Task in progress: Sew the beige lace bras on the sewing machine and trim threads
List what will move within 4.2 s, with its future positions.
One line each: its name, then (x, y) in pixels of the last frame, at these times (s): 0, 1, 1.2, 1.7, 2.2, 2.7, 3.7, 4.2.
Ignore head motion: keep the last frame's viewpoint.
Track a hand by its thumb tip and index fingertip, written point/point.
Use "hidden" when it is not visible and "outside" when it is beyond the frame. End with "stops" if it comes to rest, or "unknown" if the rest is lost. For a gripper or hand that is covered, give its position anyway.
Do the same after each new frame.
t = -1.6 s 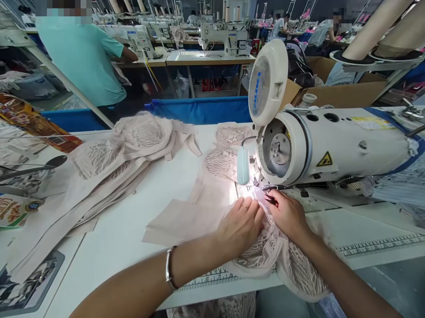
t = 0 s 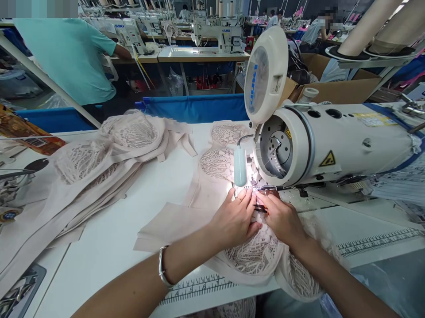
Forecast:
beige lace bra: (269, 244) (266, 238) (265, 234) (266, 234) (266, 226) (265, 222) (262, 213) (264, 216)
red and black thread snips: (260, 208) (260, 205) (258, 201) (276, 236) (273, 217) (272, 211) (272, 206) (286, 222)
left hand: (262, 223)/(257, 196) (248, 215)/(254, 213) (247, 212)/(251, 213) (262, 226)/(253, 218) (261, 224)/(257, 222) (261, 223)/(255, 210) (261, 223)/(255, 203) (262, 223)/(257, 200)
right hand: (270, 203)/(255, 193) (270, 202)/(255, 194) (267, 198)/(256, 196) (281, 230)/(278, 236) (278, 216)/(258, 195) (275, 209)/(257, 193) (274, 201)/(256, 194) (291, 212)/(269, 206)

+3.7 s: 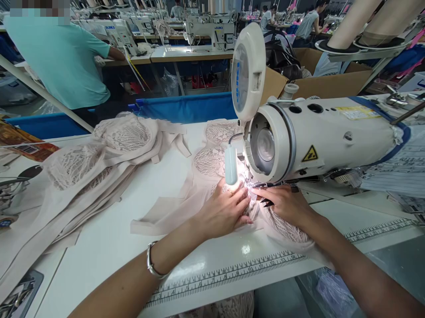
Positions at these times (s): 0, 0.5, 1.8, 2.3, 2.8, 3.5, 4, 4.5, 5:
beige lace bra: (254, 210) (256, 213) (252, 201) stops
beige lace bra: (212, 149) (212, 149) (212, 149) (208, 148) (141, 162) hidden (207, 316) outside outside
red and black thread snips: (267, 202) (280, 218) (269, 201) (270, 234) (202, 193) (222, 206) (261, 286) outside outside
left hand: (255, 219)/(249, 200) (256, 220)/(251, 198) (250, 207)/(246, 192) (201, 138)/(194, 141) (82, 132)/(126, 118) unknown
right hand: (269, 198)/(251, 191) (285, 207)/(263, 203) (274, 200)/(251, 192) (273, 225)/(259, 220) (201, 179)/(200, 197) (210, 196)/(204, 216) (244, 297)/(265, 308) outside outside

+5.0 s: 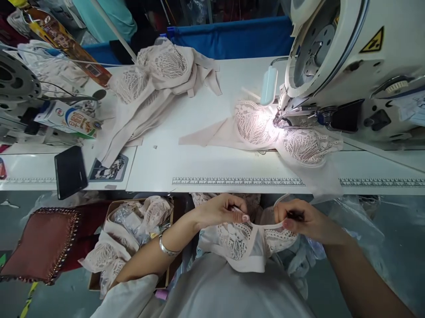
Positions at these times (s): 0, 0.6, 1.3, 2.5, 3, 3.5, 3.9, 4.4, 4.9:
beige lace bra: (258, 243) (261, 241) (261, 239) hidden (224, 312) (303, 221) (252, 211) (257, 200) (257, 200)
red and black thread snips: (294, 216) (305, 207) (306, 208) hidden hidden hidden hidden hidden hidden
left hand: (253, 223)/(239, 222) (244, 203)/(226, 210) (247, 201)/(227, 207) outside/(150, 293) unknown
right hand: (280, 222)/(289, 230) (291, 208)/(298, 221) (293, 210)/(298, 221) unknown

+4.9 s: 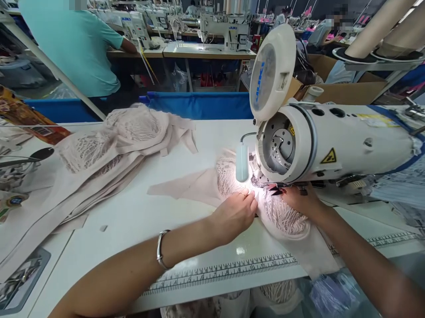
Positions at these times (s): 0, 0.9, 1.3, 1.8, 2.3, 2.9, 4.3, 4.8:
beige lace bra: (258, 201) (252, 199) (253, 199) (255, 202) (253, 199) (251, 199) (243, 192) (245, 190)
left hand: (246, 208)/(249, 206) (233, 195)/(248, 193) (238, 192)/(250, 190) (260, 214)/(252, 203) (247, 207)/(255, 193) (242, 193)/(246, 195) (254, 201)/(251, 206) (250, 197)/(248, 202)

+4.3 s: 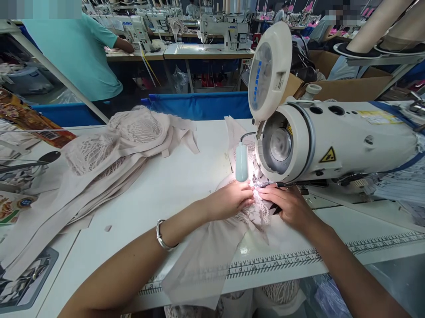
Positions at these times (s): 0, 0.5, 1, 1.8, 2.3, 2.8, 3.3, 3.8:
beige lace bra: (244, 193) (245, 190) (244, 185) (236, 177) (234, 174) (232, 170) (225, 163) (222, 155)

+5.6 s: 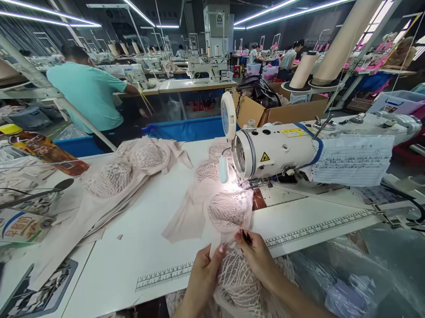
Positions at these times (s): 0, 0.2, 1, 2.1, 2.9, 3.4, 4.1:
beige lace bra: (229, 240) (232, 240) (223, 253) (216, 248) (238, 242) (261, 225) (260, 230)
red and black thread snips: (247, 238) (250, 238) (239, 246) (223, 258) (253, 242) (266, 207) (256, 197)
right hand: (233, 231)/(241, 243) (237, 229)/(248, 248) (224, 251)/(246, 255) (214, 262)/(228, 269) (245, 242)/(250, 253) (268, 204)/(266, 209) (249, 193)/(251, 194)

